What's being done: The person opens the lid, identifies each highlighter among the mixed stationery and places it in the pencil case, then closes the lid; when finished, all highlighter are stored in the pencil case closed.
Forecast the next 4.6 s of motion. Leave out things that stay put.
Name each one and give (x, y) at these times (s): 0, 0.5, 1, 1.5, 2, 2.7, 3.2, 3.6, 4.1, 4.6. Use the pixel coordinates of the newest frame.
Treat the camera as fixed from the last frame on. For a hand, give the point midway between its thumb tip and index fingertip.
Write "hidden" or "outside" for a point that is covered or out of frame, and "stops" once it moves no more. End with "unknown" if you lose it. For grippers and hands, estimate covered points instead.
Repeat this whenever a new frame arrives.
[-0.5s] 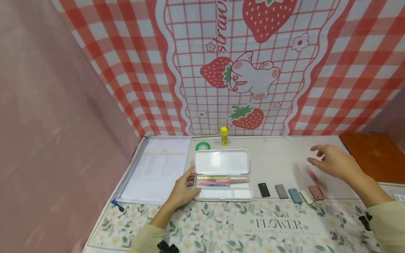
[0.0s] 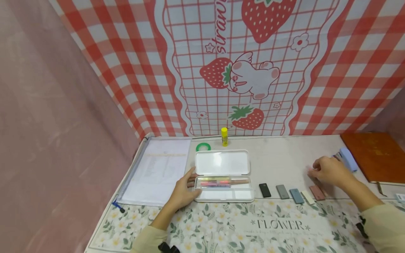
pink highlighter: (318, 183) (317, 180) (311, 165) (252, 164) (233, 177) (229, 184) (232, 185) (232, 185) (232, 185) hidden
white hinged pencil case: (223, 176) (223, 176) (223, 176) (223, 176) (223, 176) (223, 176) (223, 176) (223, 176) (223, 179) (224, 188)
right hand: (310, 173) (310, 172) (299, 158) (246, 162) (225, 173) (226, 184) (236, 172) (251, 161) (248, 161) (247, 181)

